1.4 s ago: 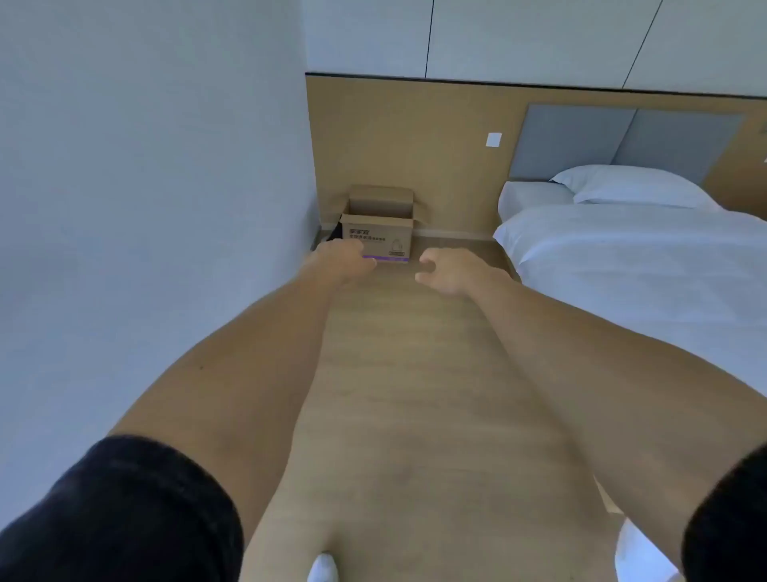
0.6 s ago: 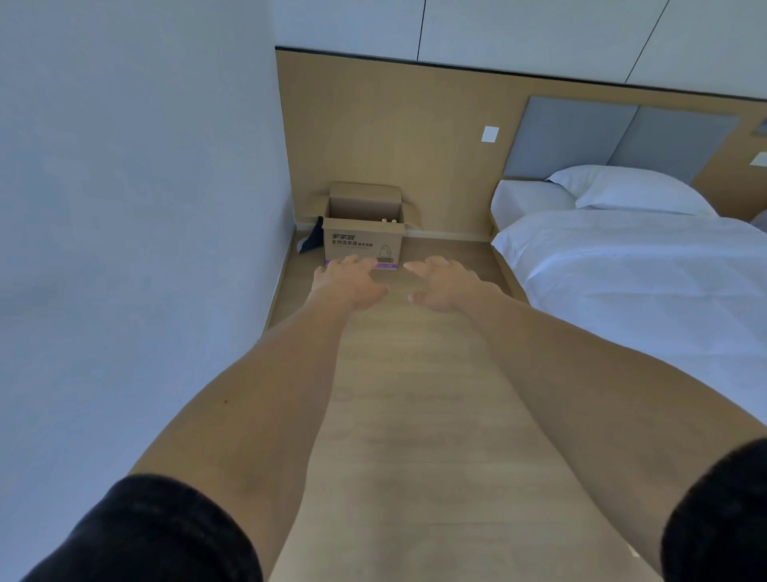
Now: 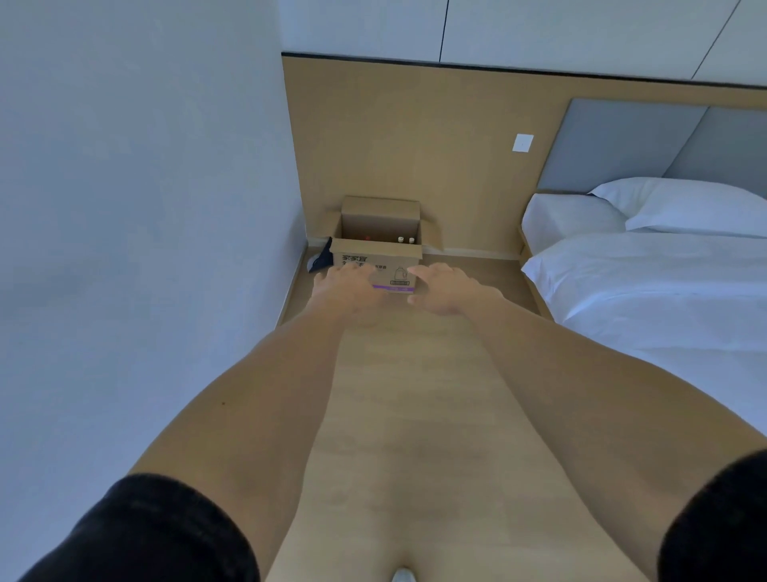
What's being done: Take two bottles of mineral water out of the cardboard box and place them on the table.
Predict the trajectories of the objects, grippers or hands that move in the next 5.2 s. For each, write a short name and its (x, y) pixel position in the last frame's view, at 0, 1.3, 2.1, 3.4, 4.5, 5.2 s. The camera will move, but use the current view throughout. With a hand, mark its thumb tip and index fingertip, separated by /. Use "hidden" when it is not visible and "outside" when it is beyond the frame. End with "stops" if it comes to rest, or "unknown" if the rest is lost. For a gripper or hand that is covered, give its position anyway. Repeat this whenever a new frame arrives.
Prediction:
clear water bottle with white cap and red-white label: hidden (400, 250) (400, 250) (400, 250) (400, 250) (391, 224)
left hand: (379, 291)/(373, 275) (358, 180)/(354, 176) (372, 157)/(365, 160) (388, 209)/(386, 207) (400, 254)/(399, 250) (391, 228)/(391, 222)
right hand: (409, 298)/(412, 267) (379, 180)/(384, 173) (390, 156)/(393, 155) (403, 214)/(406, 214) (406, 244)/(408, 241) (410, 244)/(409, 243)

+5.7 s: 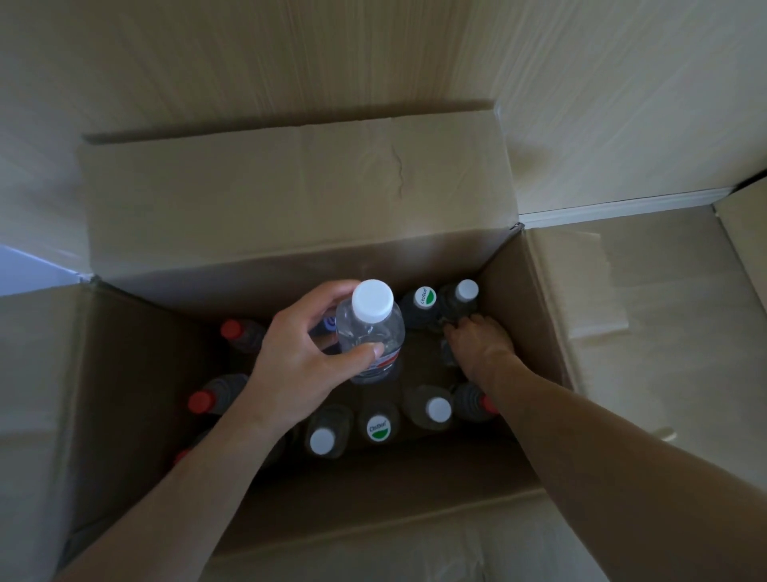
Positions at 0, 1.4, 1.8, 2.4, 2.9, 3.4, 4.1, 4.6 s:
clear water bottle with white cap and red-white label: (370, 338) (311, 185) (409, 272) hidden hidden hidden hidden hidden
clear water bottle with white cap and red-white label: (453, 348) (462, 259) (523, 321) outside hidden hidden hidden hidden
left hand: (376, 350)/(372, 293) outside outside/(477, 138) unknown
right hand: (462, 353)/(448, 320) (517, 20)/(464, 92) outside/(525, 133) unknown

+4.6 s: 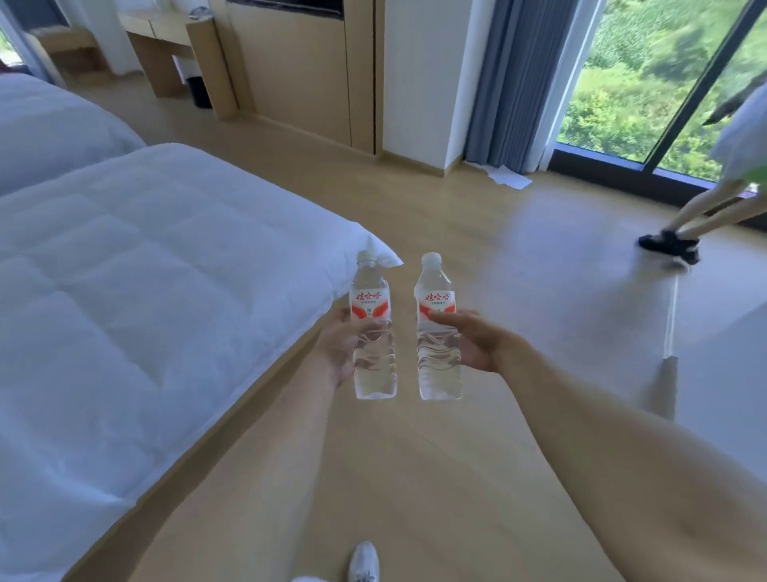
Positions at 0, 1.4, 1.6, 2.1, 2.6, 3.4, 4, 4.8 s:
clear water bottle with white cap and red-white label: (373, 328) (432, 129) (423, 114) (402, 90) (381, 76) (319, 64) (284, 53) (228, 44)
clear water bottle with white cap and red-white label: (437, 330) (465, 131) (457, 114) (432, 86) (400, 74) (334, 62) (298, 49) (240, 39)
left hand: (390, 326)/(379, 313) (441, 123)/(432, 125) (431, 108)/(423, 111) (409, 84)/(399, 88) (385, 70)/(379, 75) (320, 59)/(319, 63) (284, 47)/(281, 54) (228, 38)/(226, 44)
right hand: (427, 319)/(417, 320) (460, 127)/(456, 129) (453, 111)/(450, 113) (429, 84)/(426, 87) (397, 70)/(393, 76) (331, 58)/(327, 63) (294, 46)/(291, 50) (235, 35)/(235, 41)

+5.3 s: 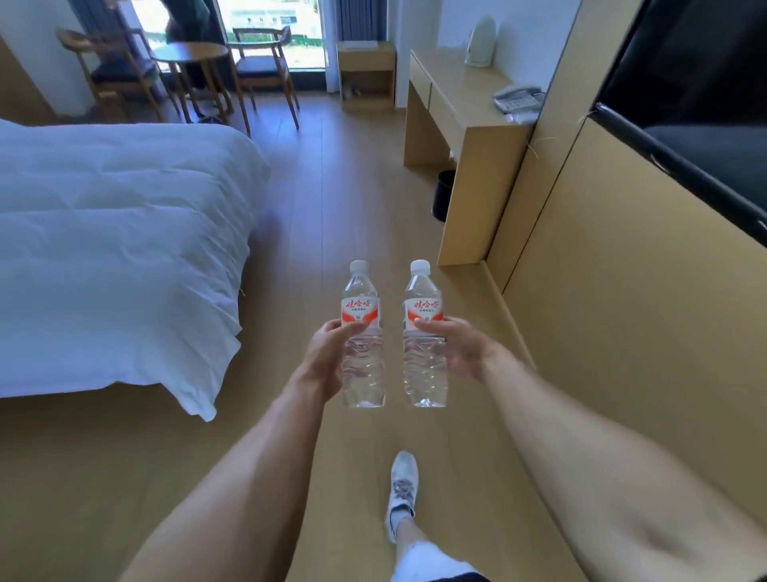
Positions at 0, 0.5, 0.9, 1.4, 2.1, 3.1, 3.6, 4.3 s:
clear water bottle with white cap and red-white label: (362, 337) (358, 221) (358, 180) (357, 117) (366, 80) (417, 53) (453, 43) (488, 44)
clear water bottle with white cap and red-white label: (424, 337) (396, 220) (391, 176) (385, 124) (388, 81) (433, 55) (468, 54) (495, 47)
left hand: (369, 327)/(360, 326) (365, 200)/(357, 216) (362, 166)/(357, 178) (363, 100)/(359, 118) (369, 70)/(365, 81) (420, 43)/(421, 55) (453, 37)/(457, 46) (483, 45)/(494, 43)
right hand: (412, 328)/(406, 325) (388, 210)/(381, 216) (384, 168)/(380, 174) (380, 115)/(380, 122) (383, 73)/(382, 81) (432, 51)/(433, 53) (465, 48)/(470, 56) (488, 45)/(503, 46)

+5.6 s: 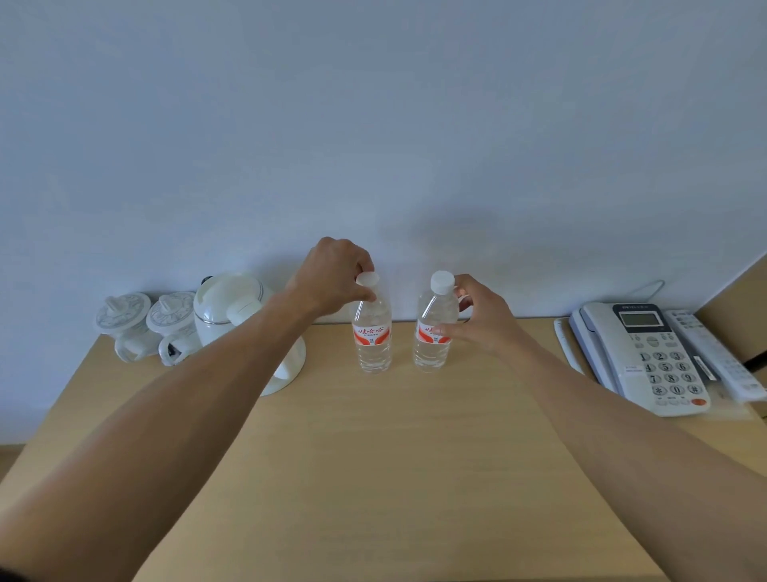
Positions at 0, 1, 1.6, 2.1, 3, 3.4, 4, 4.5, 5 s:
clear water bottle with white cap and red-white label: (372, 328) (366, 298) (366, 298) (366, 298) (366, 297) (367, 305) stops
clear water bottle with white cap and red-white label: (435, 324) (435, 324) (410, 302) (402, 295) stops
left hand: (374, 295)/(366, 272) (367, 287)/(356, 253) (344, 297)/(344, 264) (335, 296)/(344, 270) (336, 298)/(357, 281) (338, 298)/(352, 287) (328, 274)/(324, 247) (384, 280)/(374, 251) (706, 463)/(679, 417)
right hand: (429, 329)/(442, 287) (431, 331)/(442, 290) (412, 306)/(416, 268) (401, 298)/(420, 266) (412, 307)/(416, 290) (421, 309)/(428, 289) (450, 312)/(457, 280) (522, 352)/(526, 314) outside

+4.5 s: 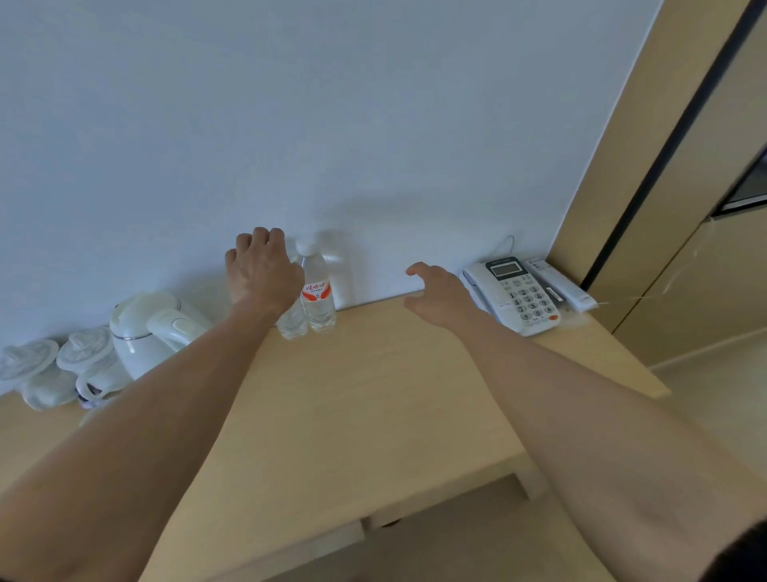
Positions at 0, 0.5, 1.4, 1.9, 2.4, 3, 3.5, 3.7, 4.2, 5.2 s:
left hand: (287, 264)/(275, 244) (533, 335)/(516, 313) outside outside outside outside outside outside outside outside
right hand: (409, 298)/(408, 271) (627, 374)/(629, 336) outside outside outside outside outside outside outside outside

